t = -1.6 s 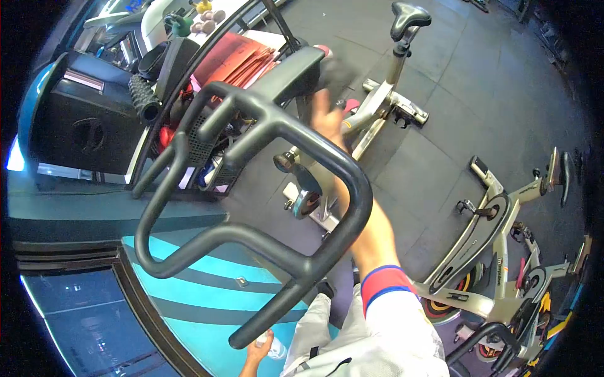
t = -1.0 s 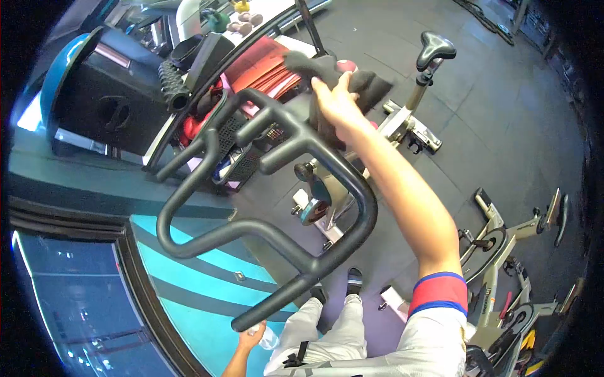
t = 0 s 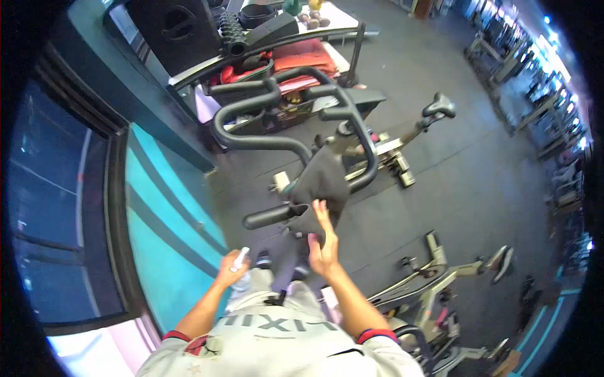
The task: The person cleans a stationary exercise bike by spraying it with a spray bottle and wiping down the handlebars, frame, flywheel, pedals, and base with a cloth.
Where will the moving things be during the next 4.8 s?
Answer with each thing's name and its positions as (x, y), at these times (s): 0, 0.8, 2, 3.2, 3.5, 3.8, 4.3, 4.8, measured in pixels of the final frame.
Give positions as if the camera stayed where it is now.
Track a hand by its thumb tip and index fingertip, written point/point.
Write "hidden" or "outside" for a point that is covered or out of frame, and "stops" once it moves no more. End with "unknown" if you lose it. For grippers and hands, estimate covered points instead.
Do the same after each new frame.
dark gray cloth: (319, 188) (209, 130) (291, 193) (319, 170) (320, 182) (323, 157) (331, 153) (347, 141)
clear spray bottle with white trigger: (240, 270) (211, 275) (262, 230) (284, 205) (273, 228) (271, 235) (266, 237) (266, 238)
left hand: (248, 263)/(245, 259) (214, 266)/(213, 264) (271, 227)/(267, 225) (291, 202)/(289, 201) (281, 225)/(280, 224) (277, 233)/(276, 232) (271, 233)/(270, 232) (271, 233)/(270, 229)
right hand: (305, 233)/(315, 207) (206, 137)/(216, 109) (297, 200)/(305, 197) (318, 171)/(327, 165) (315, 184)/(319, 173) (321, 155)/(344, 153) (335, 149)/(353, 145) (338, 137)/(354, 130)

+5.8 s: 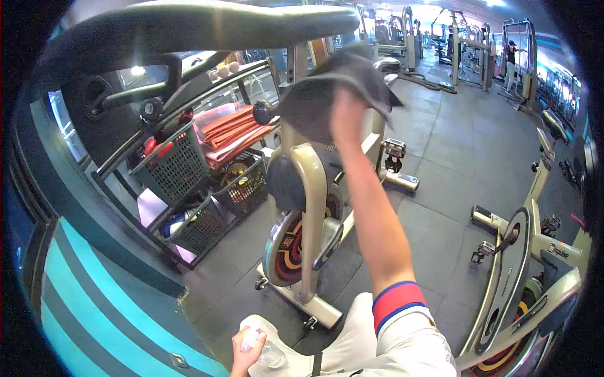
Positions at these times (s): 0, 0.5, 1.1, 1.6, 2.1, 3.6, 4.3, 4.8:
dark gray cloth: (335, 94) (312, 102) (320, 113) (306, 183) (303, 240) (324, 255) (320, 264) (328, 252)
clear spray bottle with white trigger: (261, 349) (241, 357) (247, 357) (255, 347) (254, 339) (269, 333) (270, 339) (271, 342)
left hand: (263, 335)/(260, 335) (245, 345)/(241, 341) (247, 342)/(246, 341) (258, 336)/(256, 337) (265, 330)/(263, 330) (268, 324)/(268, 326) (269, 331)/(268, 332) (270, 334)/(269, 334)
right hand: (335, 85)/(333, 78) (309, 93)/(311, 89) (302, 104)/(309, 110) (294, 181)/(316, 157) (296, 240)/(309, 221) (319, 249)/(325, 236) (321, 253)/(324, 250) (318, 250)/(321, 251)

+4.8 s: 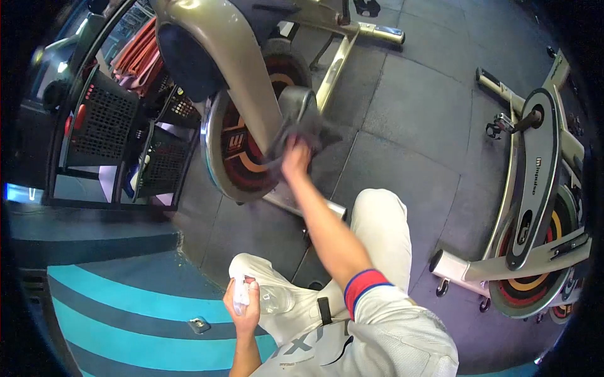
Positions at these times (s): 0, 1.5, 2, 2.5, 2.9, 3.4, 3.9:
dark gray cloth: (302, 137) (280, 161) (283, 216) (291, 205) (292, 197) (250, 218) (277, 218)
clear spray bottle with white trigger: (259, 296) (275, 232) (217, 227) (202, 227) (205, 242) (199, 269) (242, 220)
left hand: (254, 286)/(253, 285) (278, 217)/(276, 217) (213, 214)/(208, 213) (199, 220)/(197, 220) (205, 238)/(202, 239) (193, 255)/(191, 255) (240, 200)/(239, 204)
right hand: (287, 137)/(293, 136) (278, 169)/(298, 147) (277, 218)/(272, 197) (280, 206)/(285, 193) (281, 202)/(277, 186) (247, 204)/(234, 190) (280, 215)/(290, 211)

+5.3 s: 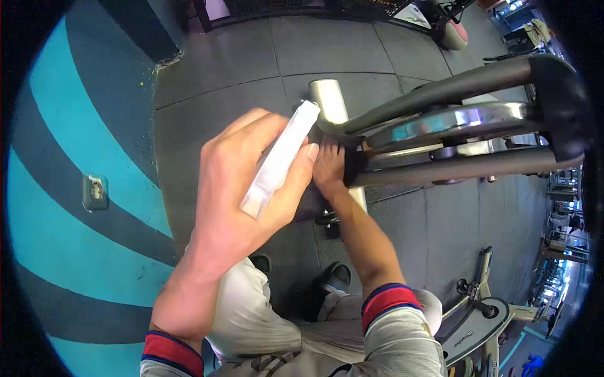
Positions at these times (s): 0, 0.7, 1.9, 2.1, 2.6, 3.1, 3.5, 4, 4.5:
dark gray cloth: (338, 165) (354, 209) (357, 201) (357, 203) (357, 206) (390, 223) (367, 229) (366, 219) (357, 222)
clear spray bottle with white trigger: (278, 165) (276, 246) (361, 262) (348, 266) (361, 276) (348, 269) (334, 275) (345, 289) (356, 291)
left hand: (307, 150)/(296, 141) (314, 235)/(300, 227) (383, 255)/(374, 245) (371, 261)/(362, 251) (374, 269)/(369, 257) (362, 264)/(356, 249) (353, 263)/(343, 240) (363, 279)/(355, 255) (374, 285)/(363, 262)
right hand: (319, 155)/(326, 137) (363, 223)/(362, 219) (360, 203)/(368, 198) (352, 212)/(359, 202) (354, 212)/(353, 197) (382, 224)/(385, 212) (357, 224)/(362, 222) (348, 212)/(359, 208) (340, 225)/(351, 215)

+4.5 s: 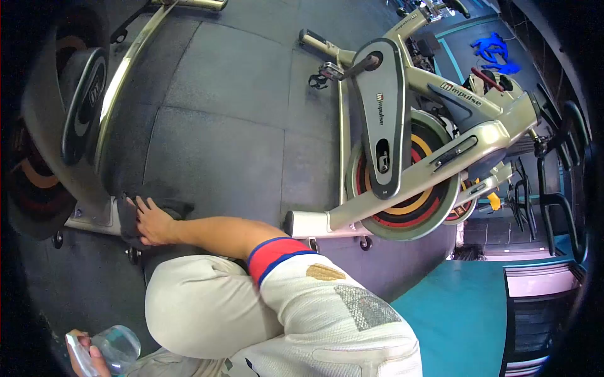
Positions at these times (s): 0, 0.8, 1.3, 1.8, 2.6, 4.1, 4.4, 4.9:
dark gray cloth: (146, 217) (143, 213) (152, 218) (104, 216) (105, 61) (98, 146) (95, 162) (117, 89)
clear spray bottle with white trigger: (102, 352) (97, 342) (84, 358) (86, 362) (83, 353) stops
left hand: (92, 343)/(84, 333) (87, 333)/(81, 324) (86, 351)/(79, 345) (86, 351)/(79, 345) (86, 343)/(78, 336) stops
right hand: (142, 240)/(138, 221) (134, 238)/(138, 225) (148, 231)/(152, 220) (93, 200)/(92, 192) (107, 32)/(102, 41) (91, 106)/(74, 119) (90, 127)/(79, 135) (84, 54)/(93, 49)

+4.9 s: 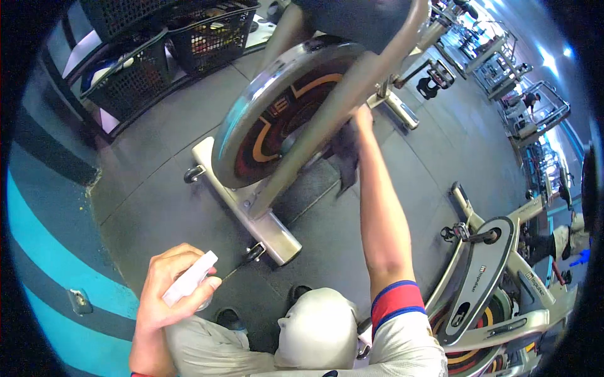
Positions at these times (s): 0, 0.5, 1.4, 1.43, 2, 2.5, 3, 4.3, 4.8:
dark gray cloth: (344, 151) (325, 176) (351, 90) (358, 74) (369, 30) (357, 54) (305, 165) (239, 216) (238, 211)
clear spray bottle with white trigger: (193, 283) (200, 281) (199, 286) (199, 286) (210, 294) (215, 302) (216, 308) (163, 290) (161, 283)
left hand: (217, 285)/(209, 272) (223, 284)/(216, 271) (225, 289)/(216, 275) (226, 289)/(217, 276) (234, 296)/(225, 281) (238, 302)/(229, 289) (244, 306)/(236, 295) (187, 288)/(179, 277) (183, 286)/(175, 273)
right hand: (340, 101)/(343, 101) (330, 127)/(345, 121) (328, 76)/(365, 49) (343, 59)/(377, 33) outside outside (280, 180)/(283, 157) (225, 201)/(226, 188) (233, 212)/(242, 189)

